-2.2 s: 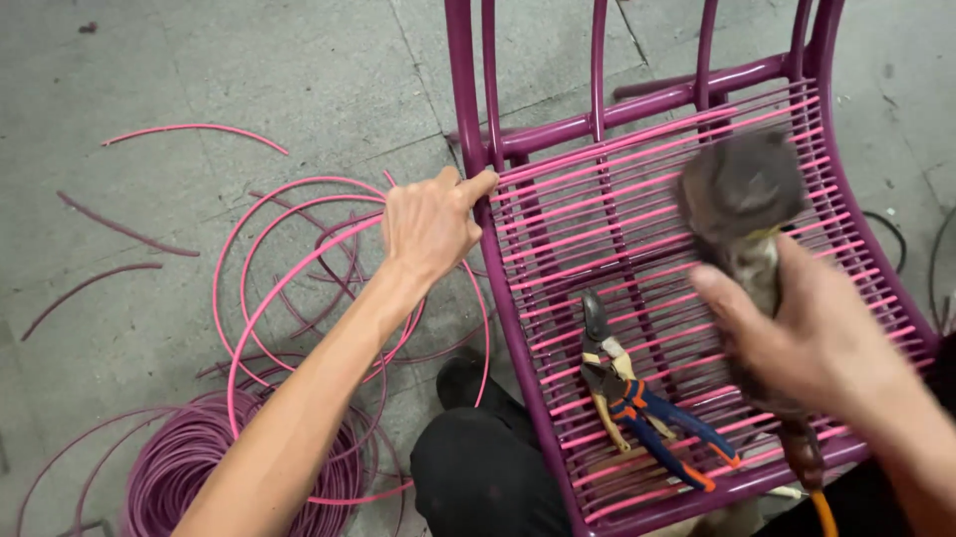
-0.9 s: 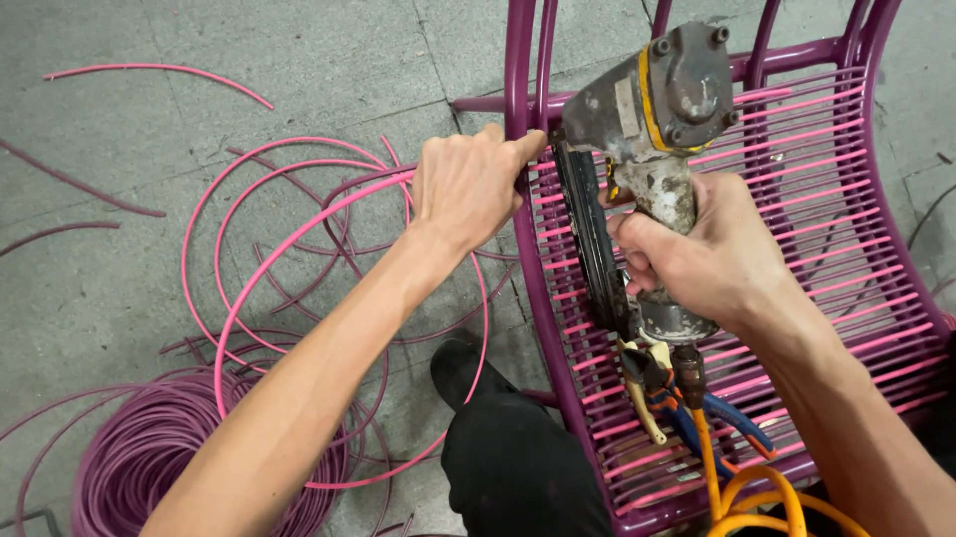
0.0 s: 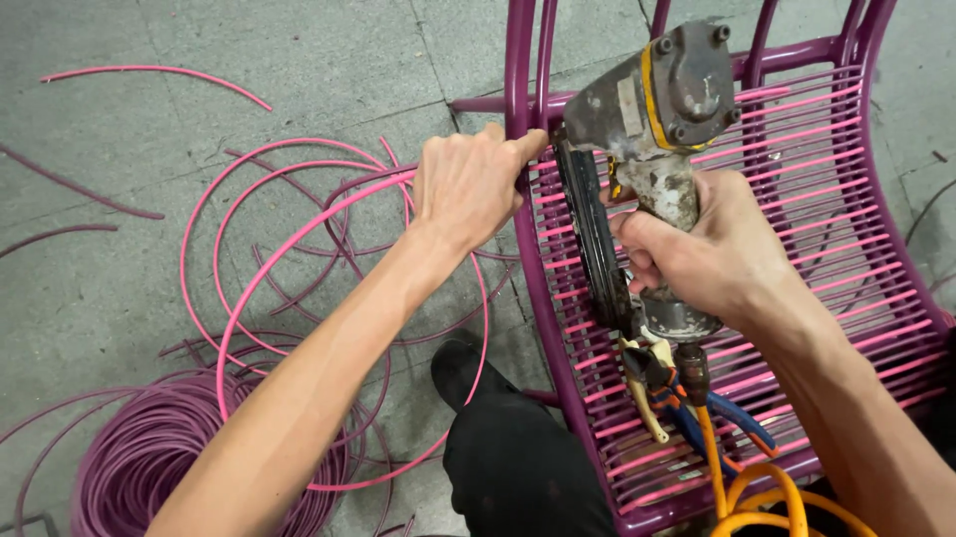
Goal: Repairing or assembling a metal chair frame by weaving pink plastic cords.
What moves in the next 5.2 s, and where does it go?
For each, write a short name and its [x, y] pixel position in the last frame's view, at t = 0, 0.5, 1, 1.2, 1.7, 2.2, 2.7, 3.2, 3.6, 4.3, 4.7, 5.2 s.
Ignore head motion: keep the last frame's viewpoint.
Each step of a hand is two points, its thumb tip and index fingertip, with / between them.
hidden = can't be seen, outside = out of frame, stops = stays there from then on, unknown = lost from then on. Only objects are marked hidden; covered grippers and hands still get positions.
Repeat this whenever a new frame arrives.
grey pneumatic staple gun: [653, 179] [646, 177] [692, 167] [847, 196] [796, 276] [788, 301] stops
cream-handled shears: [645, 385] [645, 385] [645, 385] [645, 385] [645, 385] [645, 385] [644, 376] [656, 303] [593, 243] [575, 234] [567, 212] [676, 321]
blue and orange cutting pliers: [708, 416] [708, 416] [708, 416] [708, 416] [708, 416] [712, 444] [874, 381] stops
long pink plastic cord: [311, 224] [318, 206] [334, 214] [329, 220] [359, 241] [361, 245] [361, 248] [355, 239] [345, 234] [363, 229] [371, 220] [430, 226]
left hand: [512, 178]/[538, 138] [522, 176]/[543, 136] [510, 167]/[532, 149] [506, 169]/[533, 148] [535, 177]/[549, 159] [542, 188]/[552, 168] [537, 168]/[519, 162] [531, 167]/[512, 164] [531, 165]/[509, 162] [527, 170]/[516, 164] [517, 169]/[507, 162] [616, 156]/[597, 161]
right hand: [625, 224]/[620, 230] [623, 222]/[624, 231] [675, 204]/[679, 217] [832, 249]/[824, 252] [744, 318]/[788, 243] [695, 476]/[704, 380] [615, 386]/[656, 300] [625, 289]/[612, 291] [565, 226]/[561, 246] [545, 207]/[540, 220] [558, 194]/[546, 246] [653, 337]/[684, 305]

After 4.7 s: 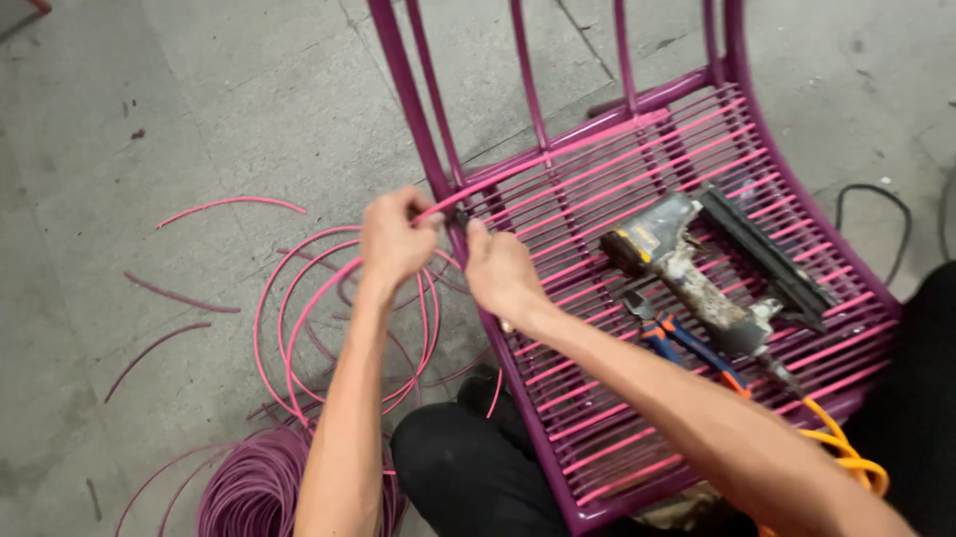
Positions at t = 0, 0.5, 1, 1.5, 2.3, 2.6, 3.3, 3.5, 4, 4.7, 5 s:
cream-handled shears: [475, 246] [593, 317] [621, 331] stops
long pink plastic cord: [329, 283] [354, 281] [383, 267] [416, 272] [428, 270] [425, 258] [443, 275] [437, 252] [437, 251] [451, 237] [448, 258]
left hand: [437, 221]/[431, 217] [491, 196]/[485, 203] [540, 181]/[541, 185] [581, 168]/[573, 183] [641, 141]/[646, 142] [642, 156]/[640, 146] [658, 154]/[663, 173] [650, 159]/[642, 175] [671, 165]/[655, 172] [676, 165]/[670, 188] [675, 153]/[671, 170]
right hand: [467, 234]/[479, 275] [586, 337]/[611, 303] [733, 108]/[702, 153] [678, 121]/[670, 144] [659, 130]/[657, 124] [657, 131]/[650, 139] [669, 135]/[669, 139] [670, 137]/[672, 143] [677, 151]/[681, 163] [715, 161]/[708, 177] [704, 137]/[696, 165]

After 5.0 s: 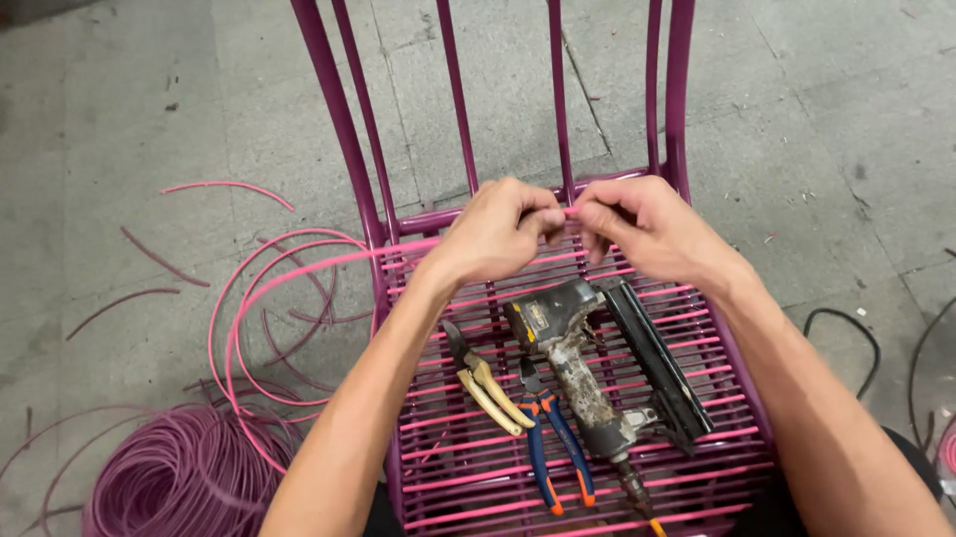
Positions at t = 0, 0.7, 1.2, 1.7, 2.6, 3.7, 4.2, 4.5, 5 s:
long pink plastic cord: [306, 268] [315, 252] [314, 255] [321, 208] [319, 264] [304, 138] [357, 148] [344, 203] [353, 232]
left hand: [554, 217]/[553, 233] [557, 212]/[551, 213] [533, 214]/[550, 208] [542, 200]/[565, 193] [534, 216]/[534, 214] unknown
right hand: [581, 208]/[577, 233] [577, 210]/[575, 218] [570, 214]/[563, 209] [620, 197]/[599, 193] [626, 204]/[606, 203] [745, 121]/[718, 129] [685, 152]/[677, 147] [667, 163]/[651, 158] [651, 175]/[645, 188]

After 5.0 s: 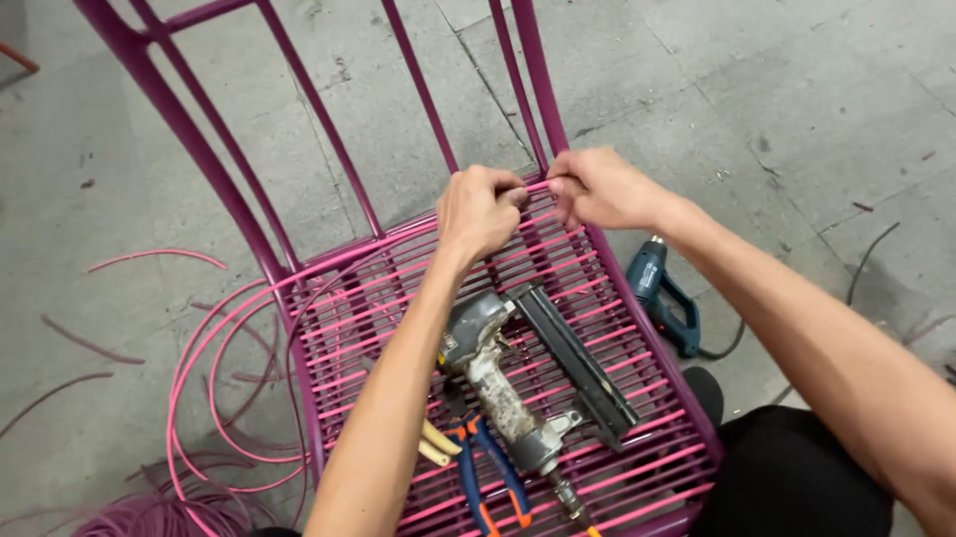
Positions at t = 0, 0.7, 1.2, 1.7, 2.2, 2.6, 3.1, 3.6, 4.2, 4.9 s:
grey pneumatic staple gun: [511, 373] [511, 373] [511, 373] [511, 373] [511, 373] [511, 373] [511, 373] [511, 373] [511, 373] [525, 359]
right hand: [548, 186]/[548, 199] [565, 191]/[551, 177] [570, 192]/[552, 181] [585, 176]/[570, 174] [570, 182]/[558, 170] [566, 191]/[560, 181] [570, 208]/[562, 189] [566, 190]/[556, 174] [593, 236]/[594, 224] [514, 419]/[499, 352]

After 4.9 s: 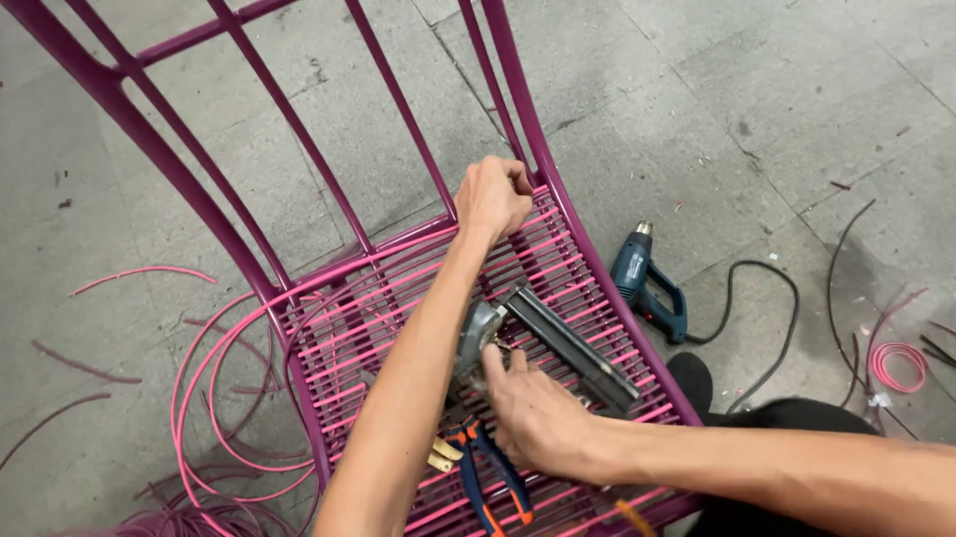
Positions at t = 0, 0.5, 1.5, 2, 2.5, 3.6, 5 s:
grey pneumatic staple gun: [523, 365] [555, 385] [594, 194] [589, 192] [590, 190] [573, 383] [557, 386]
cream-handled shears: [442, 450] [442, 450] [442, 450] [442, 450] [442, 450] [442, 450] [614, 227]
left hand: [520, 199]/[526, 192] [515, 195]/[523, 190] [517, 192]/[515, 186] [518, 191]/[517, 185] [518, 192]/[515, 186] [520, 191]/[519, 182] [551, 170]/[544, 169]
right hand: [514, 424]/[497, 359] [570, 449]/[548, 372] [582, 211]/[588, 226] [580, 212]/[583, 220] [579, 208]/[587, 220] [567, 435]/[555, 355] [596, 222]/[601, 236]

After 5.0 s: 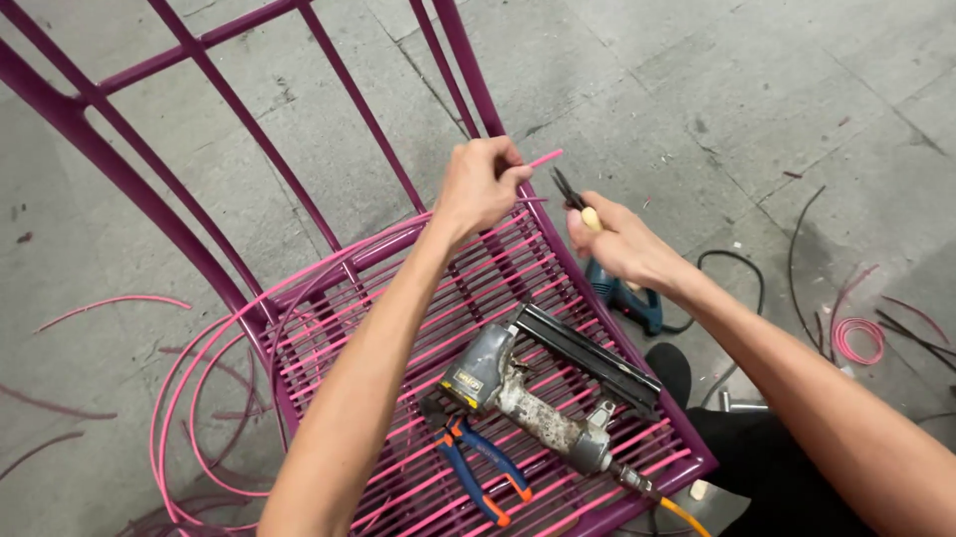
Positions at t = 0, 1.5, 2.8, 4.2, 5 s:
cream-handled shears: [589, 219] [411, 377] [438, 379] stops
long pink plastic cord: [232, 321] [235, 319] [262, 293] [266, 285] [278, 289]
left hand: [524, 167]/[517, 166] [437, 194]/[439, 201] [519, 183]/[513, 171] [498, 172]/[497, 169] [499, 175]/[493, 175]
right hand: [571, 216]/[577, 230] [419, 402]/[433, 372] [531, 171]/[529, 171] [533, 174]/[525, 161] [530, 148]/[530, 139]

